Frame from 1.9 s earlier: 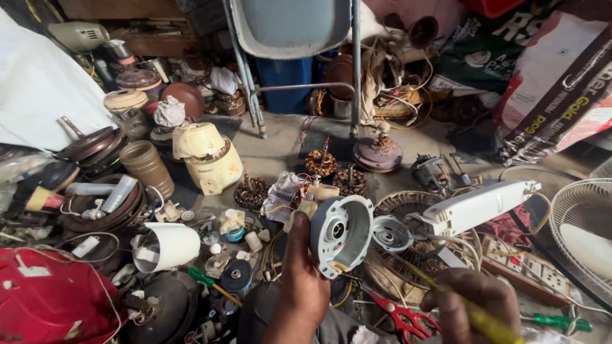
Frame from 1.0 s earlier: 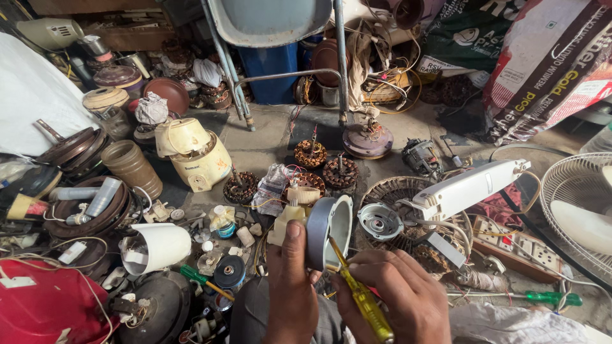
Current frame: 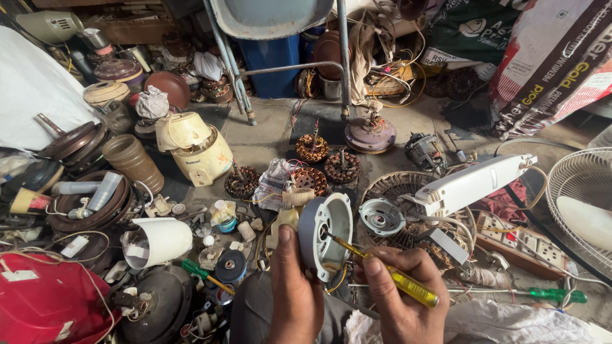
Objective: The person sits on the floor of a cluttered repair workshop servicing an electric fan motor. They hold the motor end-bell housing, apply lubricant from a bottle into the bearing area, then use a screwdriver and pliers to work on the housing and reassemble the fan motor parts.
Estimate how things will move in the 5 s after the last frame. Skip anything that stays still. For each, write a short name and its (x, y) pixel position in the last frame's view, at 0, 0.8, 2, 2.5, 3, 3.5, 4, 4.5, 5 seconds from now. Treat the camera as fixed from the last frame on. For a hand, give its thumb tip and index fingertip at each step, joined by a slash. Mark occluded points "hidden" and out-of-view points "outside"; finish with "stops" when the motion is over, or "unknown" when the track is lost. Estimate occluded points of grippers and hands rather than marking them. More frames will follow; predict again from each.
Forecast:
grey metal motor end-bell housing: (326, 236) (305, 234) (292, 237) (307, 247) (307, 247) (309, 231) (359, 245) (359, 252) (358, 251)
yellow-handled screwdriver: (390, 274) (402, 272) (373, 289) (373, 280) (373, 285) (382, 297) (382, 260) (393, 247) (415, 301)
small beige felt washer: hidden hidden (329, 268) (338, 271) (346, 273) (353, 275) hidden hidden hidden
left hand: (278, 232)/(314, 216) (265, 230)/(309, 232) (270, 240)/(319, 226) (302, 246)/(329, 225) (278, 243)/(332, 226) (280, 237)/(327, 226) (315, 248)/(352, 233) (319, 249)/(356, 248) (312, 249)/(354, 245)
right hand: (375, 263)/(383, 267) (401, 262)/(399, 264) (346, 289)/(349, 278) (351, 277)/(354, 270) (350, 280)/(356, 273) (366, 278)/(370, 280) (364, 250)/(369, 243) (371, 250)/(378, 251) (395, 288)/(403, 272)

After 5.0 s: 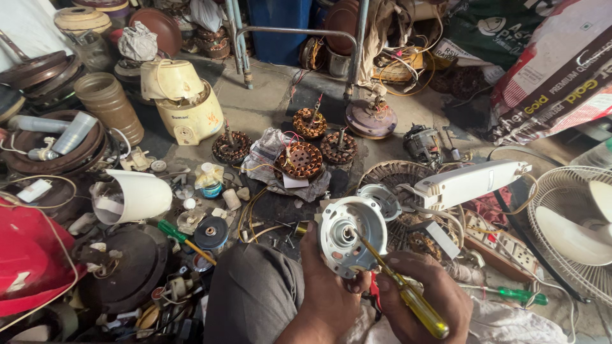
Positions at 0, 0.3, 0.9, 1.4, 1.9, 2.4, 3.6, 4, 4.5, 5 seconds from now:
grey metal motor end-bell housing: (352, 235) (352, 236) (349, 236) (358, 237) (360, 236) (351, 233) (348, 245) (341, 246) (336, 245) (328, 248)
yellow-handled screwdriver: (406, 291) (395, 293) (391, 300) (384, 298) (392, 298) (386, 299) (380, 297) (375, 296) (366, 302) (364, 306)
left hand: (305, 227)/(348, 228) (306, 229)/(348, 230) (305, 226)/(351, 231) (311, 227)/(353, 234) (314, 228)/(355, 237) (308, 231)/(349, 229) (305, 239)/(342, 244) (302, 240)/(334, 246) (337, 266)/(321, 239) (289, 239)/(326, 237)
right hand: (387, 276)/(399, 262) (370, 274)/(384, 264) (371, 289)/(383, 274) (363, 283)/(374, 270) (370, 279)/(384, 271) (365, 280)/(378, 271) (361, 286)/(372, 275) (355, 282)/(366, 273) (347, 289)/(358, 276) (344, 295)/(352, 282)

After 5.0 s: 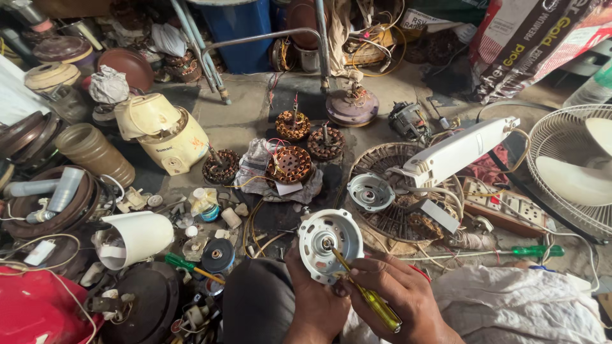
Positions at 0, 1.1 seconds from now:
yellow-handled screwdriver: (370, 297) (356, 291)

